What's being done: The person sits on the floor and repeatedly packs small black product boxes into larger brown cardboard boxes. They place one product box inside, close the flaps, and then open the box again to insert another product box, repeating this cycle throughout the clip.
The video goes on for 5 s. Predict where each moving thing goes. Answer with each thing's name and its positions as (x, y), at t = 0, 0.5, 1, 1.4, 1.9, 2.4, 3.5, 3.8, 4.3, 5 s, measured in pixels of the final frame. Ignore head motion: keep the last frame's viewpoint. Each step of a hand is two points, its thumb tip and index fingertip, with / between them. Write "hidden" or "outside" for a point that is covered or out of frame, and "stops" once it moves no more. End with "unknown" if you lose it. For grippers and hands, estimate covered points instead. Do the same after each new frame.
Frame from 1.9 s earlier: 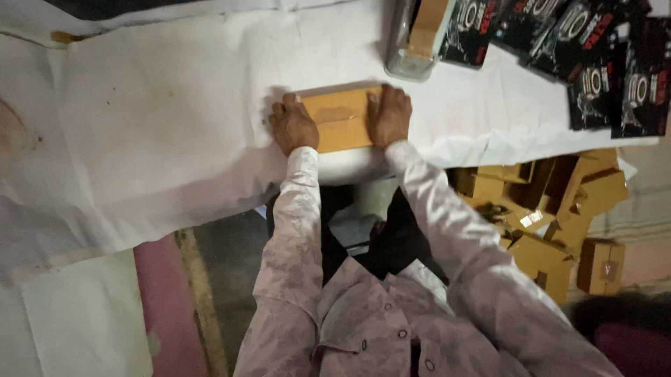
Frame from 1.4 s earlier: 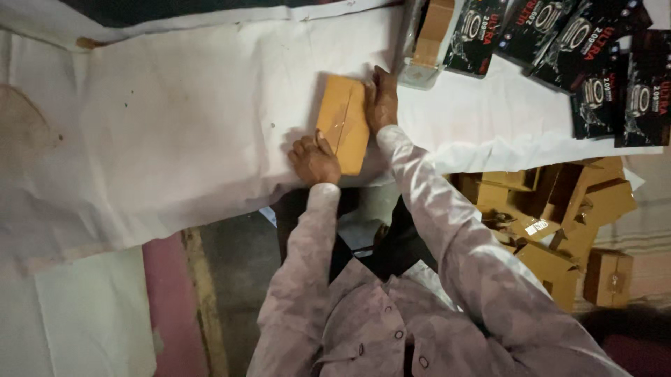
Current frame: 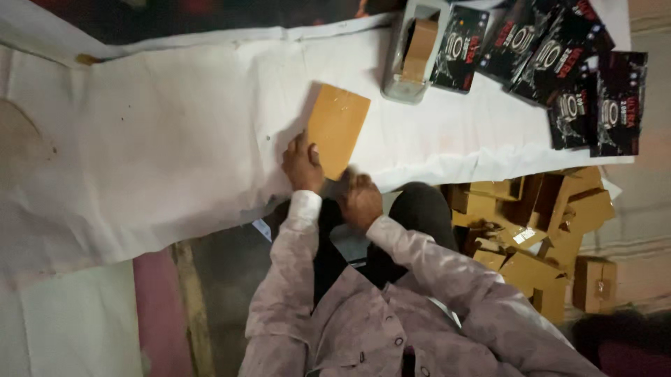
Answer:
brown cardboard box: (337, 130) (327, 135) (328, 129) (337, 124) (342, 137) (338, 134) (340, 124) (342, 130) (358, 149) (552, 215)
left hand: (314, 150)/(305, 131) (303, 150)/(295, 140) (305, 148)/(298, 142) (309, 142)/(303, 138) (357, 105)/(350, 86) (317, 114)/(315, 101) (331, 151)/(317, 116) (316, 122)/(310, 103) (335, 132)/(314, 125) (417, 160)/(408, 127)
right hand: (345, 192)/(352, 172) (310, 107)/(318, 69) (316, 95)/(331, 63) (329, 160)/(343, 131) (346, 154)/(360, 151) (320, 110)/(325, 104) (354, 153)/(360, 121) (320, 140)/(324, 112) (382, 155)/(407, 145) (566, 244)/(554, 240)

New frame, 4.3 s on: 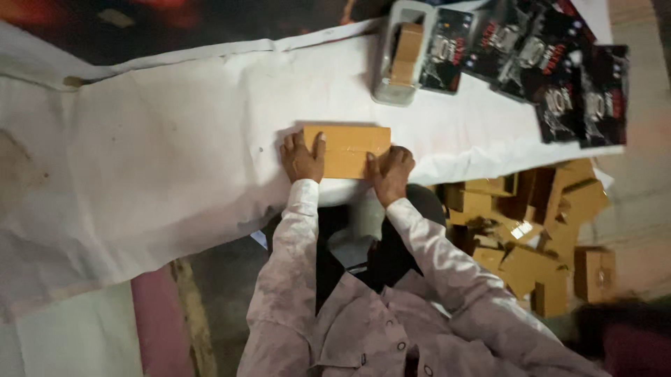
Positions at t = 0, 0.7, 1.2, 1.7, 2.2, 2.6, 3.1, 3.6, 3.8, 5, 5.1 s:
brown cardboard box: (346, 152) (537, 207) (603, 233) (594, 236) stops
brown cardboard box: (535, 196) (535, 196) (535, 196) (550, 191) (520, 106) (337, 134) (337, 134) (337, 134) (337, 134) (318, 140) (316, 143)
black ULTRA product pack: (446, 51) (446, 51) (446, 51) (446, 51) (446, 51) (446, 51) (458, 46) (485, 79) (436, 124) (334, 135) (330, 137)
left hand: (323, 136)/(301, 131) (405, 160)/(394, 128) (394, 163)/(391, 127) (395, 163)/(389, 128) (376, 154)/(374, 137) (283, 154)/(280, 150) (286, 155)/(277, 154) (286, 150)/(281, 152) (301, 139)/(297, 142) (330, 162)/(315, 104) (323, 166)/(311, 114)
right hand: (370, 157)/(394, 146) (553, 234)/(542, 231) (574, 218)/(589, 227) (533, 198)/(547, 190) (530, 177)/(525, 171) (411, 129)/(407, 125) (438, 76)/(475, 75) (509, 112)/(521, 99) (482, 116)/(483, 108) (353, 140)/(359, 131) (355, 141)/(364, 136)

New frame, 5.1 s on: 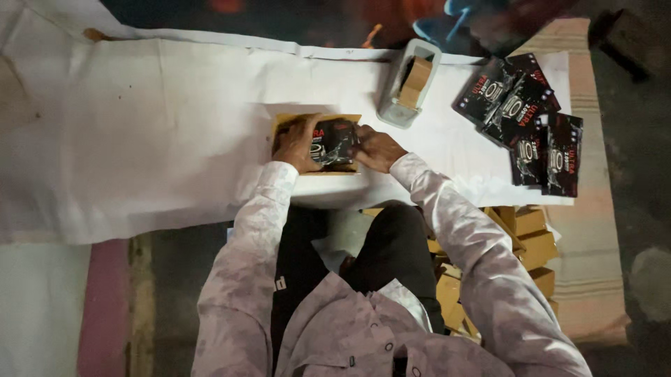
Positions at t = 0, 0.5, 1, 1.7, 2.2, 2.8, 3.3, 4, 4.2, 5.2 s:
brown cardboard box: (317, 145) (316, 139) (316, 140) (306, 141) (314, 143) (317, 147) (336, 143) (349, 134) (351, 137) (345, 143)
black ULTRA product pack: (330, 142) (326, 138) (317, 142) (302, 142) (302, 142) (317, 146) hidden hidden hidden hidden
left hand: (318, 169)/(317, 116) (321, 163)/(318, 113) (335, 159)/(327, 152) (308, 158)/(278, 134) (307, 175)/(294, 167) (317, 177)/(305, 142) (347, 168)/(338, 132) (386, 164)/(395, 110) (385, 165)/(396, 112) (382, 170)/(383, 113)
right hand: (354, 151)/(361, 149) (357, 159)/(355, 153) (365, 153)/(364, 133) (341, 160)/(348, 141) (343, 174)/(351, 169) (338, 160)/(342, 120) (372, 146)/(377, 141) (411, 94)/(419, 105) (421, 90)/(428, 96) (401, 139)/(405, 141)

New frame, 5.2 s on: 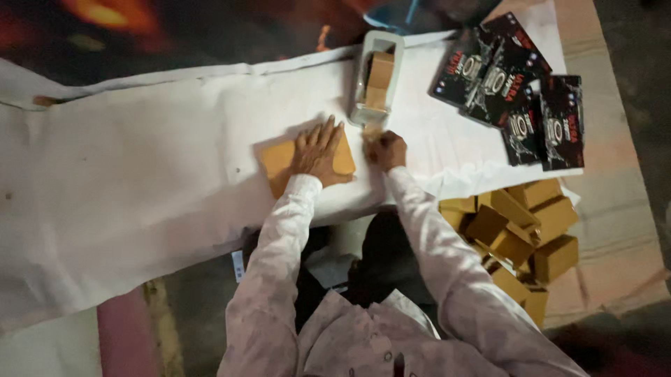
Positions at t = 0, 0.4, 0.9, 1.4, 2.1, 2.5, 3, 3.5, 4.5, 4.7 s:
brown cardboard box: (307, 162) (297, 173) (296, 176) (305, 172) (294, 177) (298, 174) (293, 162) (319, 163) (310, 182) (318, 179)
strip of brown tape: (371, 136) (324, 163) (320, 164) (318, 165) (300, 173) (293, 174) (288, 154) hidden hidden hidden
left hand: (353, 180)/(341, 122) (315, 201)/(271, 161) (313, 203)/(277, 158) (311, 205)/(279, 159) (308, 206)/(267, 164) (305, 202)/(271, 165) (294, 191)/(243, 178) (307, 205)/(287, 186) (304, 171)/(291, 165) (296, 168)/(284, 164)
right hand: (373, 139)/(379, 140) (337, 164)/(342, 167) (300, 169)/(306, 156) (340, 162)/(371, 119) (312, 149)/(324, 121) (287, 184)/(303, 149) (294, 172)/(310, 142) (286, 157)/(295, 122) (304, 163)/(309, 138) (297, 171)/(307, 144)

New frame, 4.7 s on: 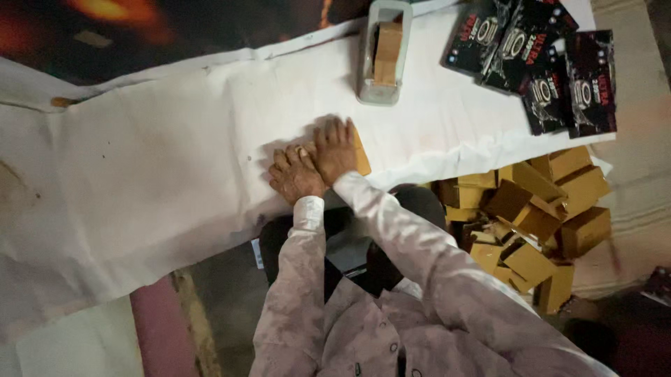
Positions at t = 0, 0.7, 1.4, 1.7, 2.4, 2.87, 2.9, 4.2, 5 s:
brown cardboard box: (330, 155) (317, 146) (329, 138) (318, 140) (324, 149) (313, 144) (307, 147) (330, 156) (332, 152)
left hand: (307, 145)/(295, 142) (328, 174)/(309, 127) (339, 163)/(288, 131) (337, 164)/(292, 126) (330, 127)/(321, 100) (308, 112)/(271, 110) (300, 110)/(263, 115) (277, 160)/(279, 148) (272, 156)/(291, 161)
right hand: (309, 148)/(317, 119) (322, 119)/(334, 101) (305, 117)/(312, 80) (315, 115)/(320, 85) (329, 147)/(339, 118) (328, 196)/(331, 142) (331, 194)/(330, 138) (280, 167)/(286, 140) (278, 160)/(276, 130)

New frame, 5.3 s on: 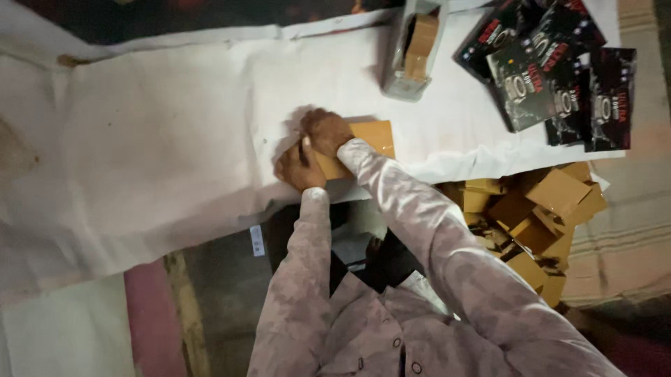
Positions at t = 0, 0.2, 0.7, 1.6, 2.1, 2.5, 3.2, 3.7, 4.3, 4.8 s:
brown cardboard box: (350, 149) (346, 149) (340, 140) (348, 131) (376, 144) (472, 203) (620, 281) (587, 296) (587, 296) hidden
strip of brown tape: hidden hidden (346, 141) (367, 146) (378, 148) (474, 204) hidden hidden hidden hidden
brown cardboard box: hidden hidden hidden hidden hidden hidden hidden (541, 202) (464, 151) (333, 165)
left hand: (311, 137)/(306, 137) (309, 137)/(302, 135) (311, 152)/(300, 152) (343, 128)/(316, 106) (366, 137)/(330, 141) (405, 182)/(396, 173) (371, 185)/(371, 181) (363, 197)/(359, 193) (337, 177)/(345, 173) (317, 160)/(265, 153)
right hand: (304, 138)/(308, 128) (335, 130)/(344, 122) (376, 116)/(390, 108) (393, 161)/(412, 144) (399, 148)/(427, 137) (497, 225)/(491, 217) (601, 280)/(614, 284) (526, 196)/(531, 195) (490, 212)/(479, 207) (553, 104)/(567, 104)

